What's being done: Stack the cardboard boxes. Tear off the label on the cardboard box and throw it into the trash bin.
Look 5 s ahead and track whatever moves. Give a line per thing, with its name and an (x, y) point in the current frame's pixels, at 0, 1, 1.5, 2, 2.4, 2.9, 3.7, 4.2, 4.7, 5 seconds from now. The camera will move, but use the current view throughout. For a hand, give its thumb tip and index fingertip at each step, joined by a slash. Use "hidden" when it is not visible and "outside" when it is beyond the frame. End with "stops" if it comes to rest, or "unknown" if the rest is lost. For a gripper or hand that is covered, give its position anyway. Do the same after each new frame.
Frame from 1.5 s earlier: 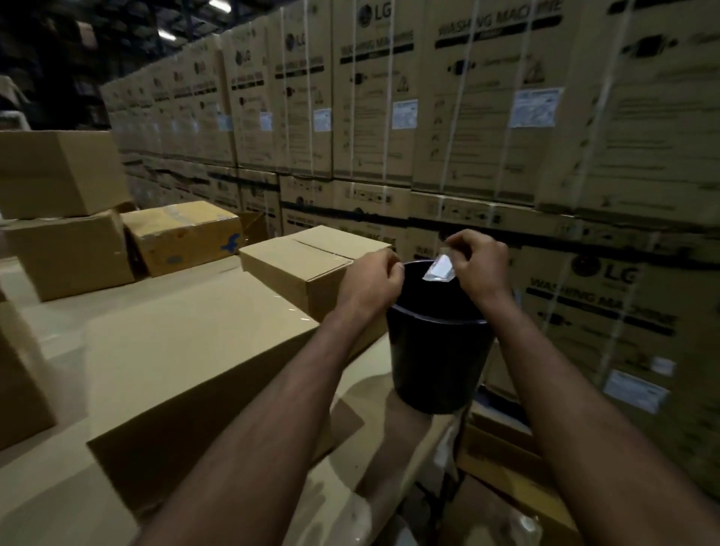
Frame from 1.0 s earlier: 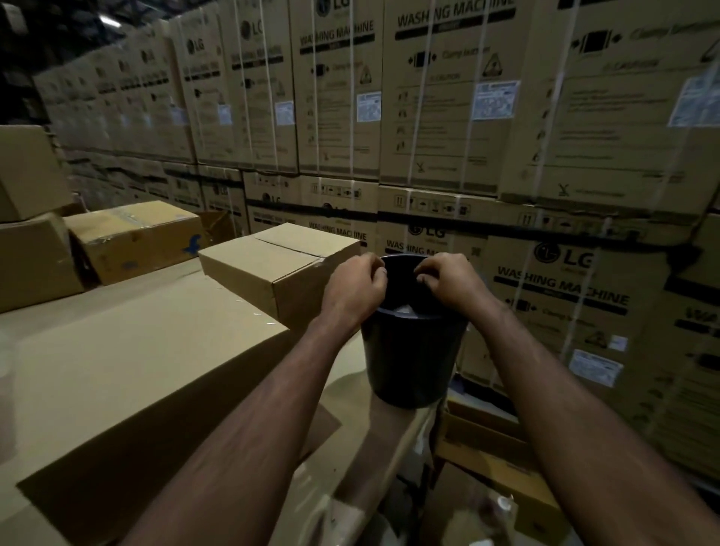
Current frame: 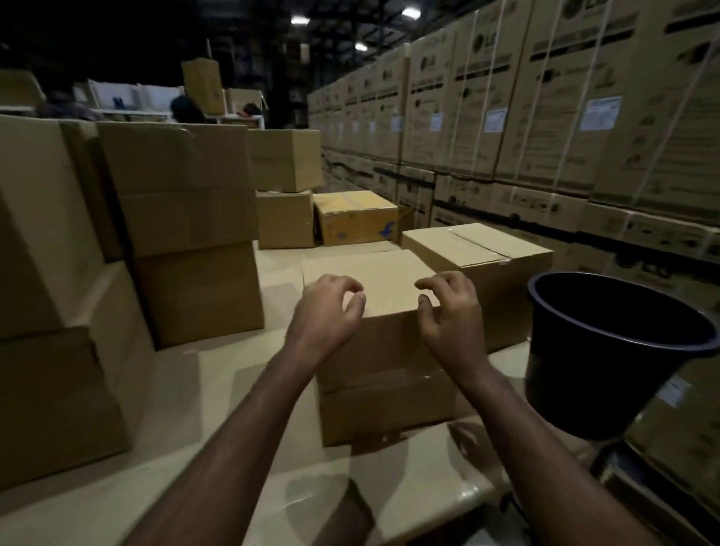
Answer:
plain brown cardboard box: (380, 343) (388, 322) (350, 261) (502, 171) (494, 196) (493, 183) (488, 193) (494, 190) stops
left hand: (361, 290)/(362, 283) (353, 334)/(298, 322) (311, 293)/(284, 279) (455, 188)/(444, 168) (464, 214)/(437, 188) (471, 221)/(448, 203) (466, 233)/(451, 214) (393, 239)/(384, 220) (197, 260)/(195, 248) (163, 234)/(138, 225)
right hand: (423, 297)/(420, 284) (430, 315)/(480, 299) (395, 280)/(421, 262) (550, 172)/(585, 154) (551, 201)/(577, 184) (550, 218)/(562, 208) (534, 234)/(558, 216) (463, 230)/(464, 212) (288, 268)/(284, 252) (246, 233)/(254, 201)

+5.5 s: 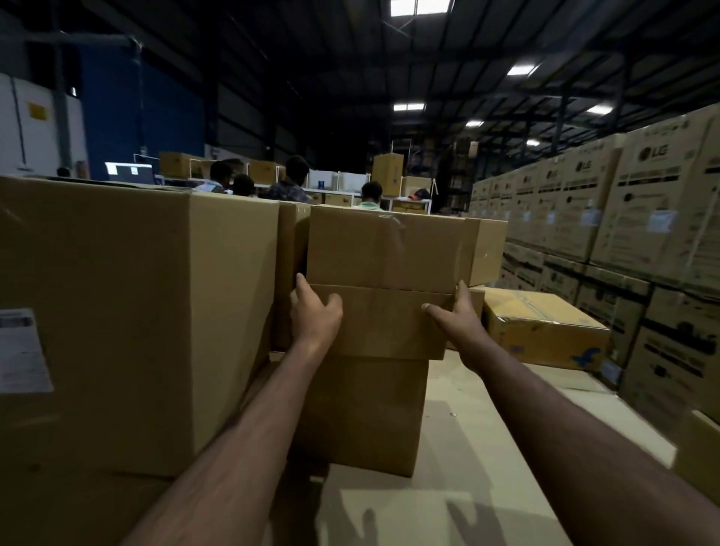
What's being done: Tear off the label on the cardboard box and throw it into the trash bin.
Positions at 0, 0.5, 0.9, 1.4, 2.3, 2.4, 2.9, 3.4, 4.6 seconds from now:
taped brown cardboard box: (382, 284) (446, 286) outside outside outside outside outside outside outside
white paper label: hidden hidden (622, 275) outside outside outside outside outside outside
left hand: (333, 291)/(296, 271) (384, 294)/(337, 267) (543, 485)/(463, 402) outside outside outside outside outside outside/(597, 476)
right hand: (423, 303)/(456, 277) (494, 310)/(511, 284) outside outside unknown

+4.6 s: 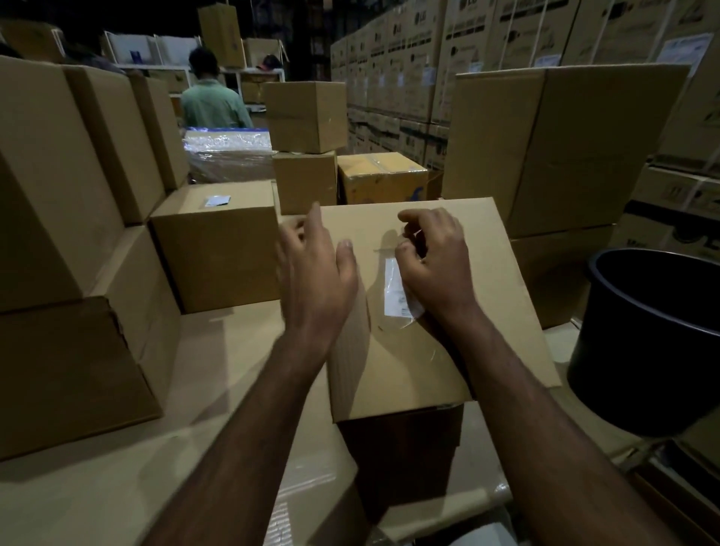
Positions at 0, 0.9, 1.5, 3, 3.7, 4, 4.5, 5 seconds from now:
white paper label: (397, 285) (394, 288) (395, 287) (395, 290) (401, 303) (412, 314) (448, 312) (434, 330)
left hand: (342, 236)/(315, 202) (345, 200)/(346, 207) (343, 199)/(347, 205) (341, 196)/(344, 202) (342, 197)/(345, 203) (342, 199)/(345, 203) (346, 202)/(349, 197) (377, 223)/(349, 192)
right hand: (401, 237)/(399, 217) (394, 256)/(386, 244) (394, 256)/(387, 246) (409, 286)/(403, 276) (415, 296)/(398, 296) (435, 297)/(419, 307) (440, 292)/(416, 285) (404, 315)/(409, 284)

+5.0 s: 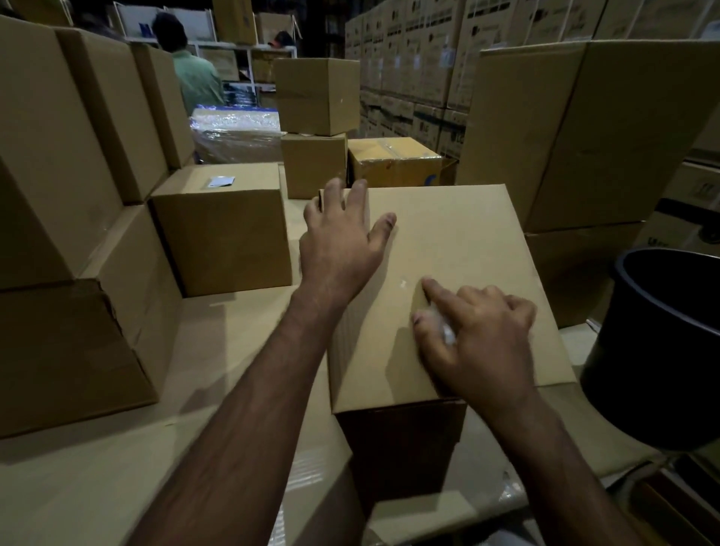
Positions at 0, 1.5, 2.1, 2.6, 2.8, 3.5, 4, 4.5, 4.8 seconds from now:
taped brown cardboard box: (439, 304) (436, 297) (436, 295) (437, 295) (434, 296) (432, 303) (430, 315) (424, 340) (406, 342)
white paper label: (446, 331) (416, 345) (408, 325) (417, 330) (415, 331) hidden hidden (500, 255) (480, 241)
left hand: (387, 210)/(358, 175) (382, 207)/(360, 176) (380, 206)/(358, 176) (382, 207)/(359, 176) (381, 207)/(359, 176) (381, 205)/(360, 179) (374, 213)/(349, 179) (360, 258)/(347, 222) (352, 249)/(346, 236)
right hand: (413, 313)/(420, 279) (379, 317)/(397, 286) (371, 299)/(392, 263) (378, 303)/(395, 267) (375, 306)/(395, 268) (381, 301)/(396, 271) (509, 254)/(502, 214) (506, 248)/(505, 238) (481, 239)/(481, 234)

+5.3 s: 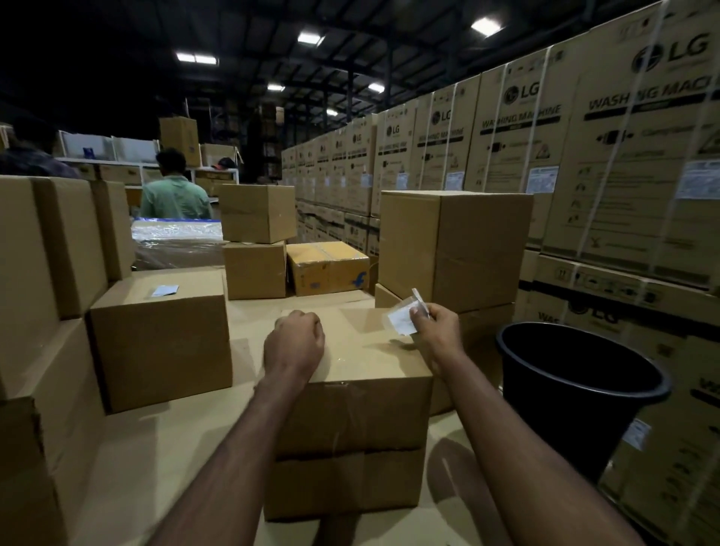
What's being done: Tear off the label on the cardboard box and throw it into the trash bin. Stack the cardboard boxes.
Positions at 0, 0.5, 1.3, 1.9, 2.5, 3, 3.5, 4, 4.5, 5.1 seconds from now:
taped brown cardboard box: (349, 408) (334, 392) (334, 392) (345, 405) (321, 342) (301, 127) (458, 62) (479, 123) (476, 109) (470, 123)
white paper label: (406, 315) (559, 309) hidden hidden hidden hidden hidden hidden hidden hidden
left hand: (316, 320)/(316, 322) (510, 322)/(505, 323) (467, 323)/(466, 324) (299, 425)/(252, 401) (260, 397)/(233, 367) (241, 188)/(219, 139) (406, 90)/(380, 50) (436, 153)/(417, 119) (452, 167)/(427, 135) (446, 189)/(424, 152)
right hand: (415, 308)/(412, 307) (570, 307)/(562, 305) (497, 332)/(491, 328) (401, 432)/(413, 411) (380, 400)/(386, 379) (381, 164)/(392, 140) (512, 100)/(523, 83) (534, 135)/(545, 129) (540, 159)/(556, 143) (525, 183)/(544, 161)

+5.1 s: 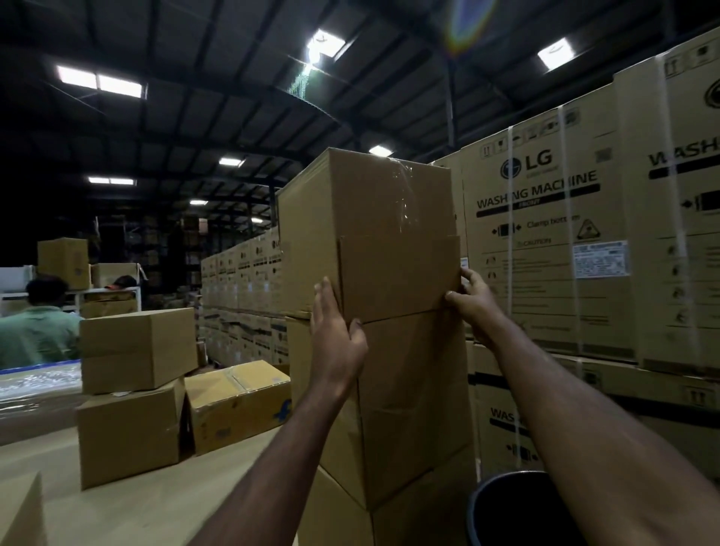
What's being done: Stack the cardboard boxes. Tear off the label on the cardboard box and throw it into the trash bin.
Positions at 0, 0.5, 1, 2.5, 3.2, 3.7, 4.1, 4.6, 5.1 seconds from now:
taped brown cardboard box: (371, 236) (367, 233) (323, 450) stops
cardboard box with barcode sticker: (19, 513) (19, 513) (19, 513) outside outside outside outside outside outside
left hand: (356, 319)/(320, 276) (352, 293)/(310, 242) (185, 471)/(175, 421) outside outside outside outside outside outside
right hand: (448, 295)/(462, 268) (452, 270)/(471, 235) (287, 401)/(283, 366) outside/(49, 526) outside/(165, 532) outside outside outside outside

